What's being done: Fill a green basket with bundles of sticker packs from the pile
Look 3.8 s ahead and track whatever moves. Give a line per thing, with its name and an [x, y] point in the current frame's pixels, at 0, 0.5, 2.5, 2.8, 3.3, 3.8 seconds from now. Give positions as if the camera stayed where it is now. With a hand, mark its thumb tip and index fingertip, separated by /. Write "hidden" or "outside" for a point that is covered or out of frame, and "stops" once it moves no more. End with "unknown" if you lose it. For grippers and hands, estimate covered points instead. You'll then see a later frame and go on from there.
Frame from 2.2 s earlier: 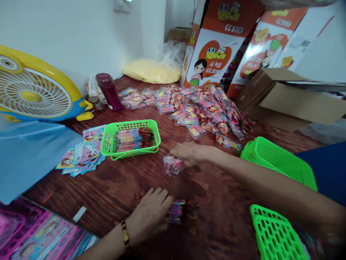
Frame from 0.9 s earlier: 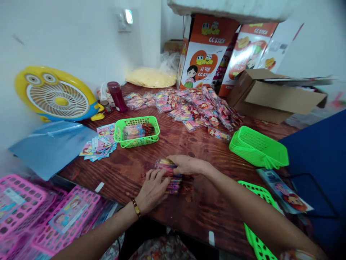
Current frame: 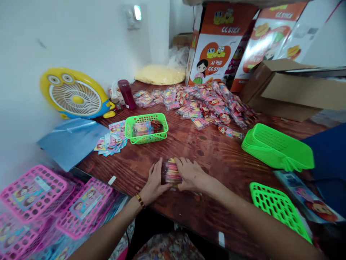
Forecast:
green plastic basket: [146, 128] [146, 128] hidden [172, 167] stops
thick bundle of sticker packs: [174, 172] [176, 174] [167, 162] [169, 161] [172, 162] [174, 163]
left hand: [170, 183]/[163, 160] [149, 149]/[145, 136] unknown
right hand: [177, 187]/[174, 161] [180, 183]/[175, 163] [163, 172]/[176, 155] [165, 172]/[177, 153] [182, 170]/[177, 158] [182, 173]/[175, 158]

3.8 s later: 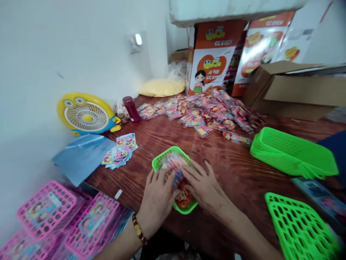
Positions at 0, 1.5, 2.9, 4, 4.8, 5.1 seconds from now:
green plastic basket: [177, 179] [148, 155] [149, 152] stops
thick bundle of sticker packs: [177, 173] [150, 155] stops
bunch of loose sticker packs: hidden [211, 136] [201, 166] [208, 180] [216, 188] [217, 189]
thin bundle of sticker packs: hidden hidden hidden hidden [235, 249] [246, 226]
left hand: [177, 188]/[177, 172] [159, 171]/[154, 152] [201, 176]/[204, 165] [197, 189]/[194, 175] [219, 200]/[221, 189] [215, 193]/[216, 181]
right hand: [186, 184]/[178, 169] [218, 151]/[211, 145] [225, 132]/[222, 130] [226, 197]/[231, 199] [238, 243]/[239, 237] [246, 225]/[253, 220]

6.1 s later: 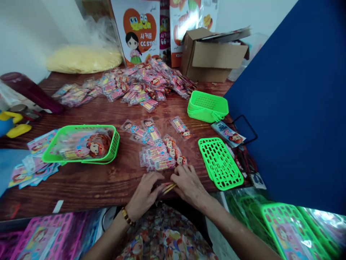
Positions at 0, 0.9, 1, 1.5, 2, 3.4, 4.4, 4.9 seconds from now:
thin bundle of sticker packs: [170, 188] [166, 170] [166, 174] [163, 170] [164, 175] [164, 183] stops
left hand: [161, 181]/[163, 179] [148, 162]/[149, 156] [149, 162]/[149, 155] [151, 161]/[153, 158] [152, 171]/[156, 171] [153, 186]/[157, 175] [153, 189]/[156, 183] [153, 189]/[157, 182]
right hand: [174, 184]/[173, 179] [171, 171]/[169, 166] [171, 172]/[168, 168] [169, 170]/[165, 157] [171, 173]/[169, 170] [166, 151]/[166, 145] [166, 147]/[165, 149] [170, 164]/[168, 160]

